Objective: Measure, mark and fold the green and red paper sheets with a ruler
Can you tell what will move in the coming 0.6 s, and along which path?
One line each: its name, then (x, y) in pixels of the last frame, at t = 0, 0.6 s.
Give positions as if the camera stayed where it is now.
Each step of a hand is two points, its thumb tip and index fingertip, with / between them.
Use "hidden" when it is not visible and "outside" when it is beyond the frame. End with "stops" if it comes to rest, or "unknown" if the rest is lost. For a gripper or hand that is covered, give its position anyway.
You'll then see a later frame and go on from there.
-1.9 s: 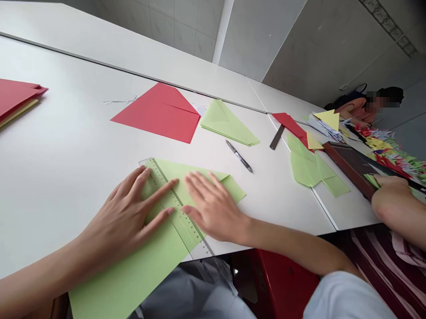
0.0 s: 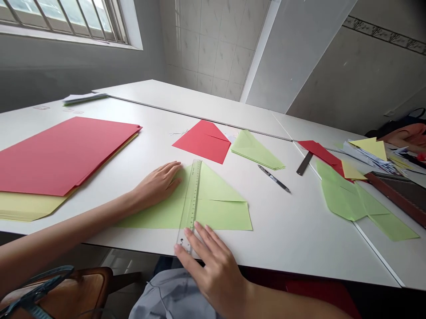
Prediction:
clear plastic ruler: (190, 208) (239, 219)
left hand: (184, 179)/(185, 166) (187, 183)/(193, 174)
right hand: (181, 274)/(173, 253) (263, 280)/(250, 238)

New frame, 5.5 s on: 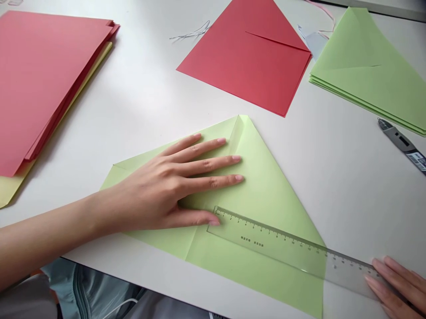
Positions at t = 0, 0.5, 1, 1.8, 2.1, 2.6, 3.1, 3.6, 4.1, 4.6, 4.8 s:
light green paper sheet: (223, 202) (222, 201) (218, 214) (209, 210) (204, 228) (209, 243) (211, 245) (198, 247) (200, 240) stops
clear plastic ruler: hidden hidden (327, 280) (408, 316) (386, 218) (400, 234) stops
left hand: (218, 221)/(252, 180) (218, 223)/(249, 180) (217, 204)/(253, 179) (210, 196)/(242, 168) (214, 224)/(238, 181) (221, 254)/(226, 185) (219, 251)/(230, 193) (221, 209)/(230, 162) (227, 206)/(234, 148) (231, 212)/(243, 150) (233, 218)/(247, 156)

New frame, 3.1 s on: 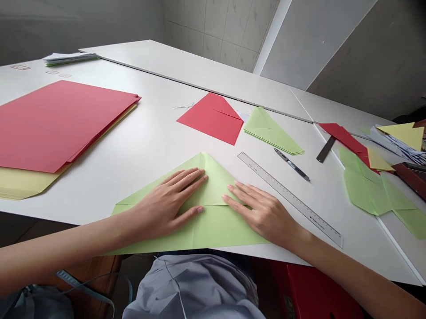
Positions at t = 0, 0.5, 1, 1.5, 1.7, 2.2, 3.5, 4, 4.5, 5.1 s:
light green paper sheet: (198, 211) (189, 214) (191, 210) (192, 211) (192, 211) (193, 211) (194, 209) (198, 203) stops
left hand: (203, 211)/(208, 178) (204, 188)/(208, 165) (207, 187)/(210, 159) (209, 189)/(214, 159) (210, 193)/(217, 162) (211, 199)/(219, 164) (212, 192)/(220, 160) (212, 192)/(217, 165) (212, 191)/(220, 157) (211, 191)/(221, 157)
right hand: (244, 204)/(224, 197) (238, 203)/(218, 194) (232, 199)/(209, 189) (233, 201)/(212, 191) (234, 200)/(212, 191) (234, 202)/(212, 191) (188, 205)/(214, 158) (220, 226)/(245, 180) (239, 233)/(261, 190) (205, 232)/(229, 182)

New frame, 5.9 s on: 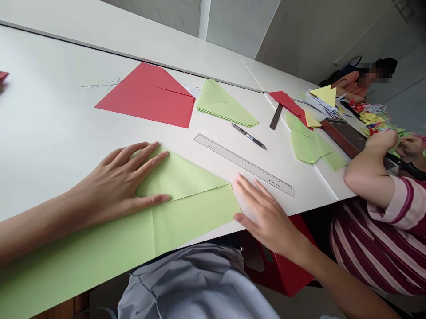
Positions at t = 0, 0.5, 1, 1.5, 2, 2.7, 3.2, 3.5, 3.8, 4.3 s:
light green paper sheet: (145, 217) (150, 219) (154, 214) (150, 216) (152, 215) stops
clear plastic ruler: (244, 164) (260, 189) (263, 200) (244, 212) (246, 214) (235, 204) (236, 204) (238, 206) (228, 199) (228, 199)
left hand: (166, 194)/(167, 152) (178, 187)/(176, 156) (173, 186)/(200, 177) (173, 189)/(201, 179) (178, 195)/(202, 179) (176, 191)/(201, 179) (176, 191)/(201, 179) (177, 193)/(200, 180) (178, 219)/(199, 179) (178, 228)/(200, 179)
right hand: (231, 215)/(233, 179) (279, 222)/(281, 194) (289, 217)/(280, 205) (278, 211)/(260, 208) (275, 211)/(260, 206) (259, 211)/(244, 203) (260, 210)/(244, 206) stops

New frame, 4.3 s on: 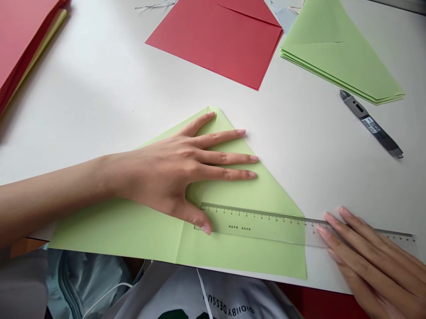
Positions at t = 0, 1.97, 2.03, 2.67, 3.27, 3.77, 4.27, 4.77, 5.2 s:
light green paper sheet: (188, 208) hidden hidden hidden (188, 208) (183, 219) (185, 219) (185, 217) (180, 232)
clear plastic ruler: (302, 232) (285, 220) (285, 220) (286, 219) (296, 232) (382, 238) (284, 227) (215, 227) (207, 220)
right hand: (337, 256)/(324, 248) (334, 237)/(321, 221) (333, 235)/(321, 221) (331, 234)/(323, 219) (316, 269)/(327, 239) (417, 317)/outside (300, 252)/(289, 231) (224, 259)/(219, 220) (213, 253)/(211, 208)

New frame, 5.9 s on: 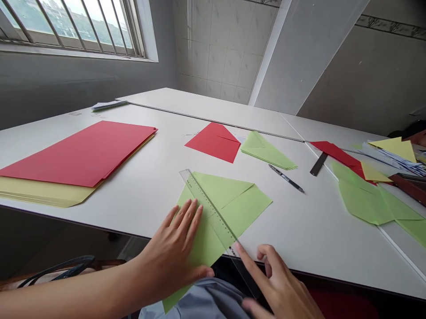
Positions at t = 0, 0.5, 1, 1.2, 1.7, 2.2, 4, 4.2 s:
light green paper sheet: (208, 226) (209, 213) (204, 165) (199, 189) (211, 195) stops
clear plastic ruler: (216, 222) (234, 201) (249, 174) (218, 204) (224, 213) (225, 208) (223, 210) (221, 208)
left hand: (211, 277)/(208, 210) (166, 257)/(203, 233) (176, 161)/(172, 167) (178, 177)/(174, 178) (213, 210)/(209, 180) (210, 206)/(212, 179) (216, 207)/(210, 186) (219, 206)/(211, 185)
right hand: (249, 281)/(237, 243) (275, 251)/(260, 234) (291, 249)/(300, 226) (262, 250)/(250, 228) (244, 284)/(242, 242) (250, 281)/(245, 244) (252, 272)/(236, 259) (264, 276)/(248, 239)

